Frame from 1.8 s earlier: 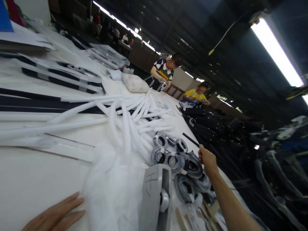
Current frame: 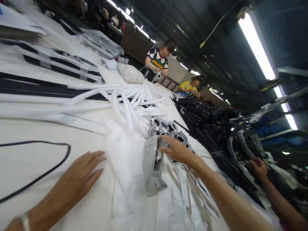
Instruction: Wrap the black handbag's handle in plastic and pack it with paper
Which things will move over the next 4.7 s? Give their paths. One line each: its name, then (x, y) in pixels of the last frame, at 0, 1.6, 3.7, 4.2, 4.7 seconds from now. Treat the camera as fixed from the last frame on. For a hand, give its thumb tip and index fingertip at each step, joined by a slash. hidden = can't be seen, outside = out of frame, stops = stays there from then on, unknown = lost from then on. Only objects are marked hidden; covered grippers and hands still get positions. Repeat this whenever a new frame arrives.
black handbag with plastic-wrapped handle: hidden (150, 115) (30, 230) outside outside
left hand: (101, 169)/(107, 159) (103, 163)/(113, 157) outside/(21, 140) unknown

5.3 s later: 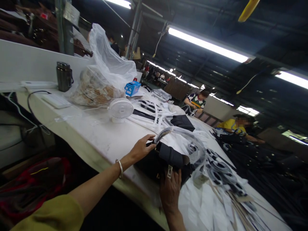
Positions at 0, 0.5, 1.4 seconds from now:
black handbag with plastic-wrapped handle: (163, 163) (161, 163) (158, 158)
left hand: (155, 145)/(156, 137) (157, 152)/(157, 148) (156, 147)/(158, 140)
right hand: (164, 175)/(166, 165) (164, 162)/(161, 157) (163, 161)/(160, 156)

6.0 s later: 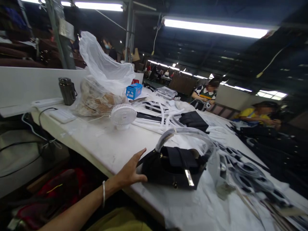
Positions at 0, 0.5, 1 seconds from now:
black handbag with plastic-wrapped handle: (171, 168) (166, 154) (160, 147)
left hand: (145, 177)/(144, 150) (151, 154)/(149, 139) (150, 148)/(142, 138)

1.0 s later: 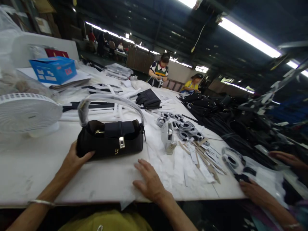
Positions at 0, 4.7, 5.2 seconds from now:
black handbag with plastic-wrapped handle: (111, 139) (116, 143) (113, 142)
left hand: (94, 147)/(82, 138) (96, 131)/(92, 129) (106, 152)/(111, 143)
right hand: (136, 182)/(135, 165) (176, 149)/(174, 151) unknown

